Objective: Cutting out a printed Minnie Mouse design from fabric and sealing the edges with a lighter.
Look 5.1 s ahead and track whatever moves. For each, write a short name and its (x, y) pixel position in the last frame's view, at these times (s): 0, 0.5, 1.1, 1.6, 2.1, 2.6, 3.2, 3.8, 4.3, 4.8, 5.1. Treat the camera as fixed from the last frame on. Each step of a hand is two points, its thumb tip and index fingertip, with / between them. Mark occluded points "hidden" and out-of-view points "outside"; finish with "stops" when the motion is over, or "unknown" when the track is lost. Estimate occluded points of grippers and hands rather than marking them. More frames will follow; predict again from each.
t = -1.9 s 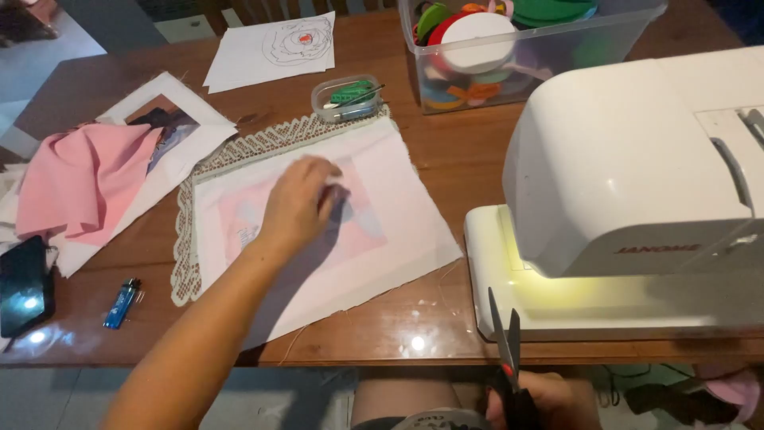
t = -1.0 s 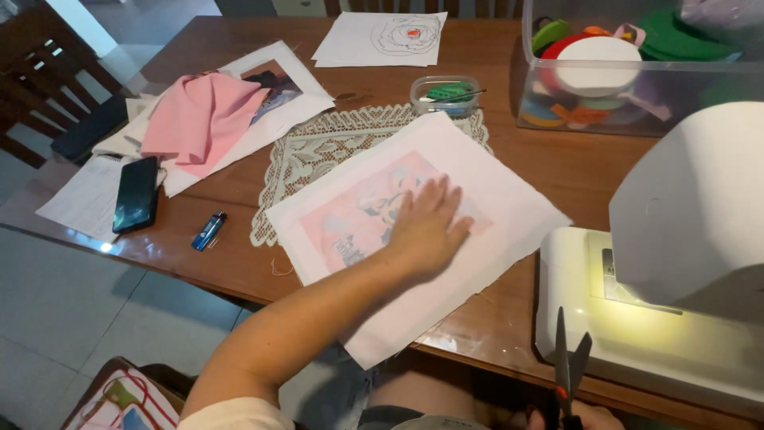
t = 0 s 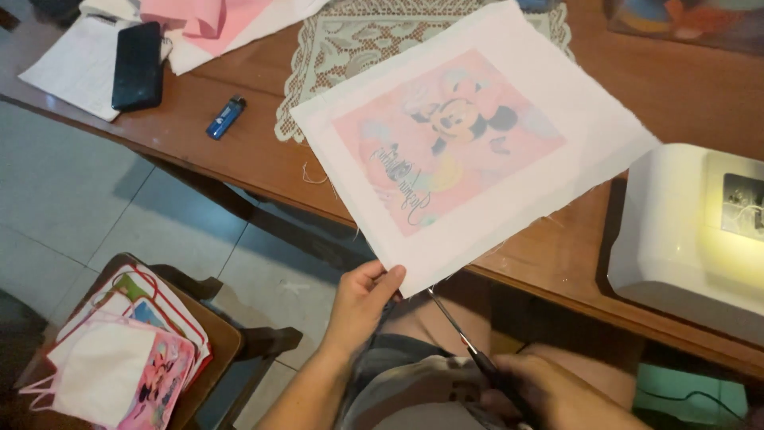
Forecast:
white fabric with Minnie Mouse print: (456, 146) (456, 150) (456, 150) (455, 148) (455, 152) (457, 159) (460, 170) (466, 176) (466, 180) (470, 187) (471, 187)
black and red scissors: (472, 350) (446, 336) (438, 333) (436, 329) (438, 328) (437, 326) (433, 324) (428, 313) (423, 308) stops
left hand: (399, 269)/(407, 279) (407, 280)/(413, 272) (406, 289)/(410, 289) (403, 290)/(403, 298) (411, 297)/(409, 310) (419, 310)/(419, 319) (427, 326)/(415, 335) (441, 333)/(423, 345) (446, 339)/(440, 345) (460, 364)/(455, 358) (461, 356)/(465, 341)
right hand: (485, 419)/(472, 364) (447, 386)/(458, 388) (444, 386)/(470, 387) (436, 382)/(473, 387) (438, 381)/(480, 381) (442, 376)/(477, 380) (439, 377)/(485, 374) (437, 374)/(465, 366) (431, 366)/(454, 358) (427, 366)/(465, 363) (431, 360)/(454, 364)

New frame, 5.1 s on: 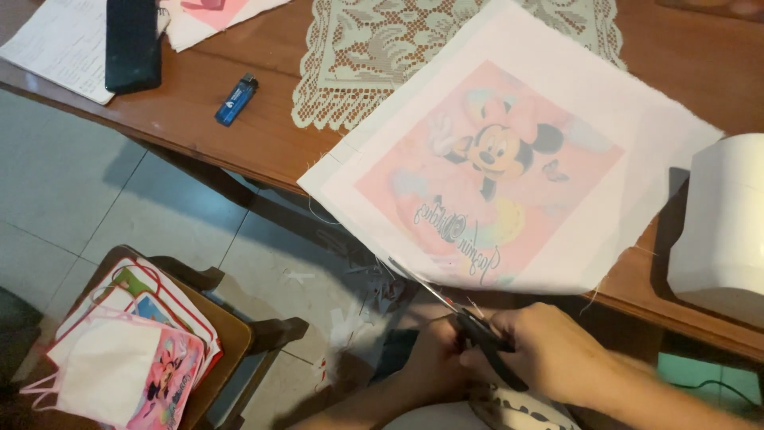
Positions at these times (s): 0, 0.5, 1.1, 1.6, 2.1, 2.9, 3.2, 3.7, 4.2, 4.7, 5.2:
white fabric with Minnie Mouse print: (498, 174) (497, 177) (504, 181) (508, 181) (506, 182) (507, 184) (507, 187) (508, 189) (510, 189) (506, 192) (511, 182)
black and red scissors: (455, 307) (446, 301) (431, 296) (421, 288) (413, 282) (397, 272) (385, 268) (374, 263) (365, 261) (354, 259) (501, 130)
left hand: (496, 356)/(499, 341) (493, 348)/(494, 348) (499, 355)/(490, 356) (498, 349)/(503, 341) (516, 352)/(514, 337) (515, 355)/(517, 351) (519, 362)/(527, 355) (516, 363)/(525, 359) (519, 370)/(517, 364) (517, 372)/(525, 370) (343, 245)/(344, 227)
right hand: (467, 363)/(491, 366) (460, 358)/(502, 358) (442, 355)/(494, 347) (431, 346)/(487, 338) (422, 338)/(473, 331) (411, 318)/(455, 318) (394, 321)/(446, 314) (378, 315)/(436, 308) (370, 311)/(431, 301) (378, 297)/(420, 297) (524, 184)/(556, 169)

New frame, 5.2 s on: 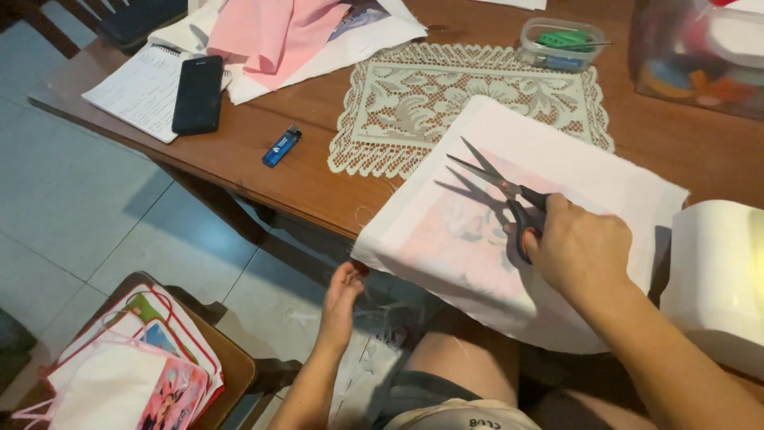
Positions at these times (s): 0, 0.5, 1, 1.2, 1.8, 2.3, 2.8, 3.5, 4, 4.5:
white fabric with Minnie Mouse print: (516, 233) (499, 206) (501, 200) (498, 197) (503, 198) (506, 202) stops
black and red scissors: (507, 188) (455, 143) (468, 153) (518, 251) (486, 361) (466, 330) (516, 331) (518, 325) (493, 341) (467, 320)
left hand: (358, 282)/(359, 265) (442, 322)/(440, 309) (448, 307)/(439, 283) (452, 307)/(448, 293) (441, 310)/(440, 307) (442, 313)/(443, 314) (389, 316)/(382, 314) (441, 276)/(442, 279) (436, 275)/(439, 281) (444, 283)/(445, 282)
right hand: (528, 235)/(556, 224) (477, 177)/(497, 158) (495, 195)/(510, 168) (499, 304)/(510, 298) (511, 411)/(522, 426) (492, 371)/(481, 392) (539, 385)/(516, 396) (539, 371)/(523, 405) (532, 385)/(528, 423) (494, 358)/(490, 388)

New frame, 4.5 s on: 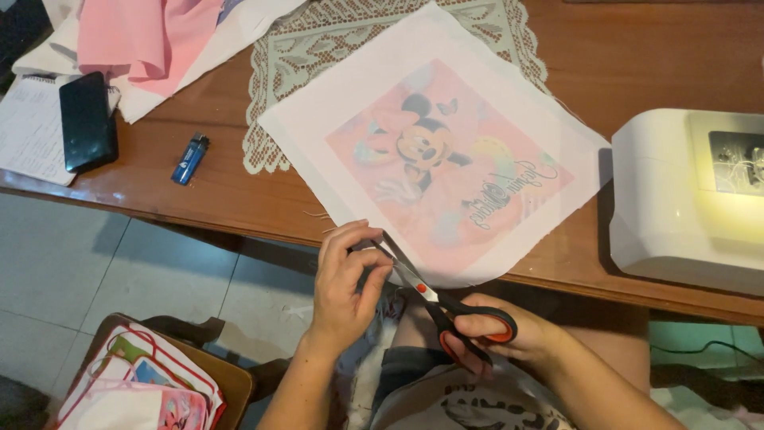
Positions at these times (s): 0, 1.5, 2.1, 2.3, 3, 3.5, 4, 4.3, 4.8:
white fabric with Minnie Mouse print: (436, 154) (438, 165) (439, 164) (439, 164) (442, 170) (442, 175) (447, 182) (452, 186) (451, 191)
black and red scissors: (425, 290) (471, 341) (474, 343) (476, 345) (471, 337) (466, 335) (462, 333) (458, 334) (452, 325)
left hand: (382, 263)/(386, 261) (434, 308)/(438, 304) (435, 307)/(439, 301) (435, 308)/(440, 303) (444, 318)/(452, 318) (448, 326)/(462, 324) (452, 334)/(462, 338) (456, 346)/(433, 363) (456, 354)/(431, 365)
right hand: (456, 323)/(462, 351) (475, 398)/(511, 385) (480, 396)/(515, 395) (482, 401)/(519, 396) (482, 394)/(516, 388) (474, 391)/(511, 387) (474, 390)/(505, 387) (464, 393)/(499, 380) (464, 389)/(491, 376)

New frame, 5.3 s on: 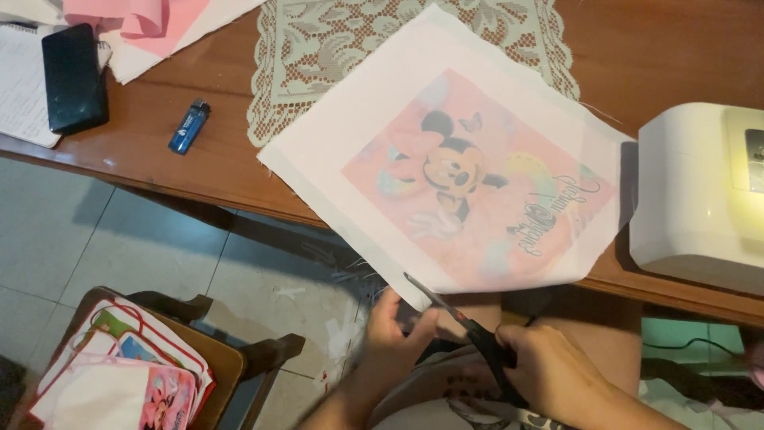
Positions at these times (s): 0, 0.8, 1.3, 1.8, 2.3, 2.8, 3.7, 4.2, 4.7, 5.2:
white fabric with Minnie Mouse print: (462, 179) (463, 187) (468, 190) (469, 194) (471, 194) (473, 198) (478, 205) (480, 206) stops
black and red scissors: (460, 318) (457, 318) (456, 316) (450, 311) (443, 306) (442, 304) (432, 304) (425, 300) (415, 296) (406, 287)
left hand: (434, 310)/(429, 299) (426, 303)/(433, 304) (433, 310)/(436, 313) (437, 316)/(445, 315) (442, 318)/(440, 326) (449, 321)/(433, 341) (465, 338)/(440, 354) (465, 332)/(444, 350) (464, 340)/(449, 352) (481, 339)/(470, 344)
right hand: (469, 375)/(511, 371) (465, 373)/(512, 375) (469, 368)/(506, 365) (463, 364)/(505, 360) (459, 360)/(510, 353) (456, 357)/(506, 353) (448, 354)/(497, 343) (442, 347)/(490, 339) (431, 347)/(473, 337) (443, 326)/(471, 327)

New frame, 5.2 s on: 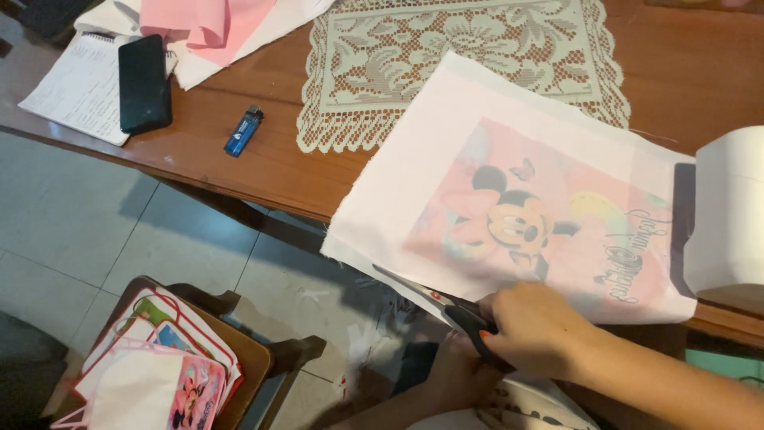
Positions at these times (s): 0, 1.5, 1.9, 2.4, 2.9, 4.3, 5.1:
white fabric with Minnie Mouse print: (521, 225) (522, 226) (524, 229) (522, 230) (523, 233) (518, 228) (495, 199)
black and red scissors: (438, 299) (414, 286) (408, 284) (396, 281) (392, 277) (389, 258) (423, 157)
left hand: (512, 357)/(500, 362) (499, 351)/(503, 344) (516, 350)/(513, 328) (524, 358)/(510, 343) (525, 358)/(511, 353) (422, 319)/(420, 313) (421, 286)/(422, 275)
right hand: (475, 341)/(503, 344) (431, 334)/(479, 334) (420, 332)/(473, 328) (411, 324)/(462, 321) (427, 310)/(464, 311) (424, 296)/(453, 268) (472, 187)/(467, 158)

